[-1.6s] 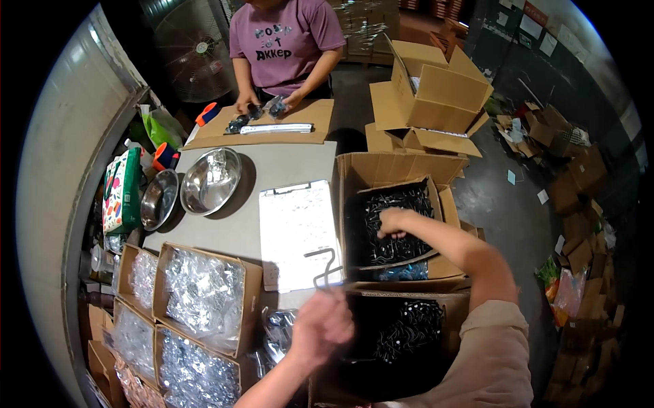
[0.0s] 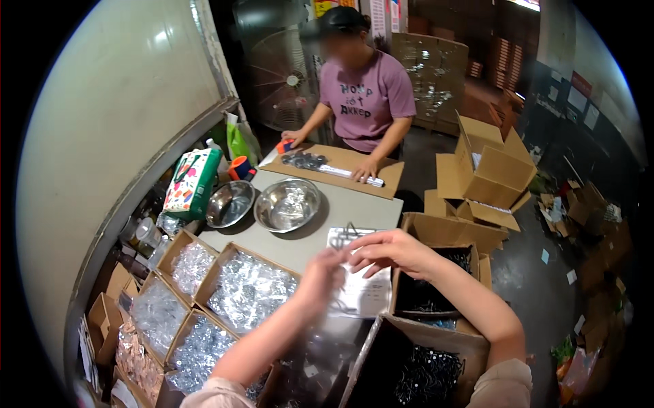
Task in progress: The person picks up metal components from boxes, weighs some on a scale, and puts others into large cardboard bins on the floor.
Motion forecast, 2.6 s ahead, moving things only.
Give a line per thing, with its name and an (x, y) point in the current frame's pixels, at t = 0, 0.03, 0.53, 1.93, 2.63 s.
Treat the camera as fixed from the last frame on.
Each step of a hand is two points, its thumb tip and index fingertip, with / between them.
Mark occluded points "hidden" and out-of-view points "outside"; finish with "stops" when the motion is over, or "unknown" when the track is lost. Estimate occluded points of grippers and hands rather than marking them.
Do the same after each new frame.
black bent wire hook: (349, 234) (344, 224) (285, 206) hidden hidden
left hand: (348, 251)/(352, 252) (338, 242)/(342, 242) (313, 223)/(314, 211) (242, 271)/(248, 270) outside
right hand: (370, 253)/(361, 258) (370, 247)/(359, 248) (421, 283)/(415, 280) (419, 275)/(414, 273) outside

